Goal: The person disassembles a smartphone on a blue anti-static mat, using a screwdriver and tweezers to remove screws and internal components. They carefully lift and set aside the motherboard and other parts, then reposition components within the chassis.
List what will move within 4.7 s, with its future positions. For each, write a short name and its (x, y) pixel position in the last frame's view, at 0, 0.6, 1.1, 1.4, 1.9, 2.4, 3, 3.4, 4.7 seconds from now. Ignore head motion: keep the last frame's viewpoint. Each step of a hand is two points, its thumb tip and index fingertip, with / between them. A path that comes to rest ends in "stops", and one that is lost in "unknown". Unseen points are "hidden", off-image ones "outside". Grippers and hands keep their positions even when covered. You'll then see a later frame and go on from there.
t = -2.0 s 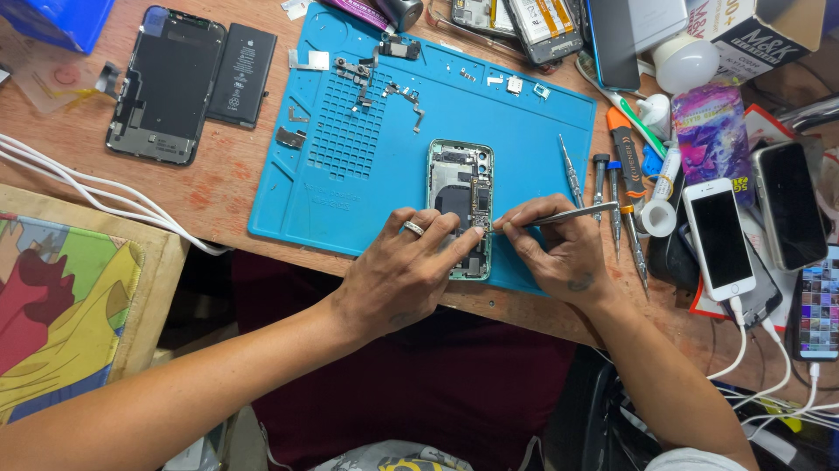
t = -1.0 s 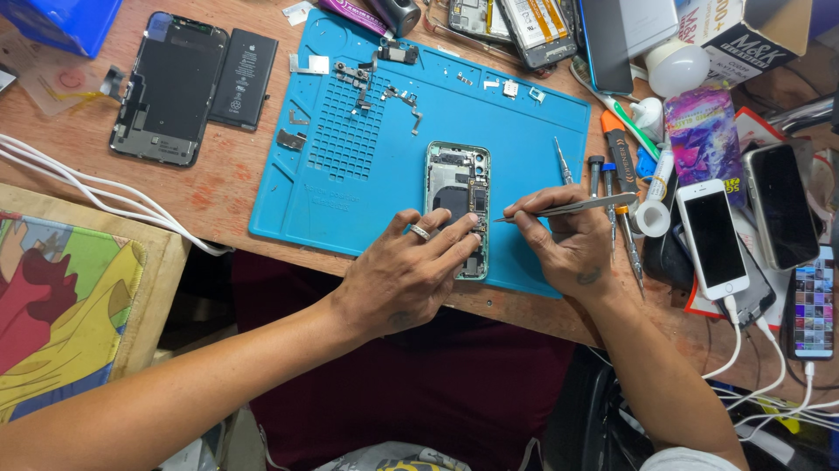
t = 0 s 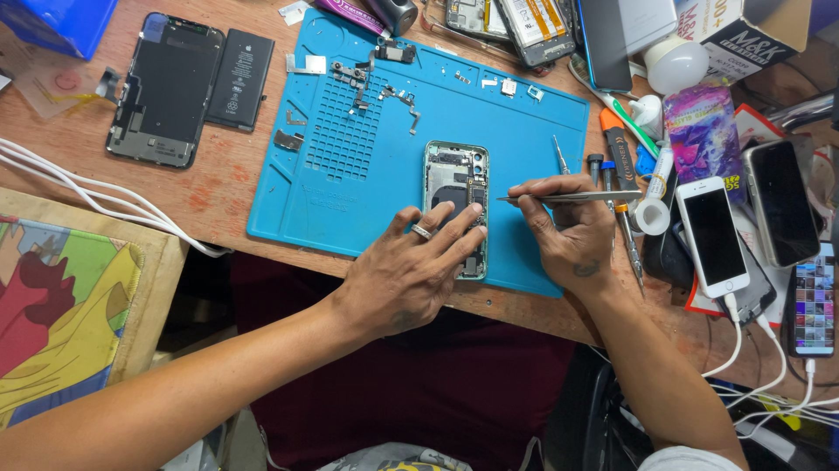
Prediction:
metal tweezers: (570, 198) (555, 163) stops
right hand: (524, 202)/(536, 191) (511, 171)/(523, 161) (508, 176)/(519, 166) stops

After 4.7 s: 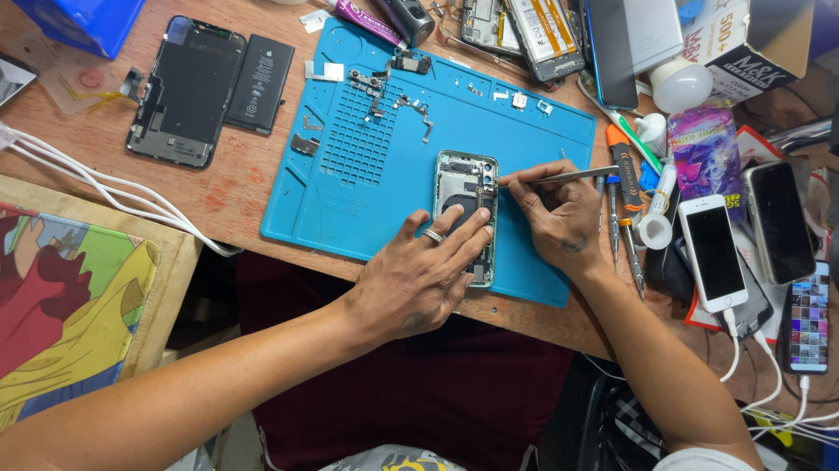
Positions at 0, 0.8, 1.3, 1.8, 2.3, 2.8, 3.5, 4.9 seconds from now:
left hand: (467, 278)/(484, 228) (467, 278)/(483, 229) (466, 279)/(483, 229) (476, 270)/(489, 219) outside outside outside (474, 256)/(482, 224)
right hand: (514, 186)/(524, 178) (512, 184)/(522, 177) (516, 183)/(525, 176) (528, 176)/(539, 169) (525, 176)/(533, 169) (522, 177)/(530, 169) (519, 177)/(527, 168) (512, 184)/(526, 175)

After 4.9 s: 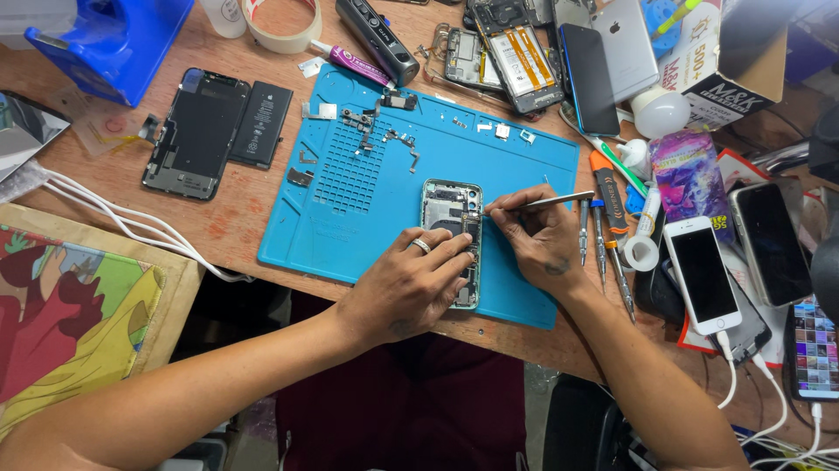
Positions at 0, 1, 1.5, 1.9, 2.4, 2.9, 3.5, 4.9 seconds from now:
left hand: (459, 284)/(467, 253) (459, 284)/(465, 253) (459, 284)/(465, 253) (459, 284)/(464, 253) (459, 283)/(463, 254) (461, 284)/(468, 254) (462, 280)/(469, 251) (463, 263)/(466, 242)

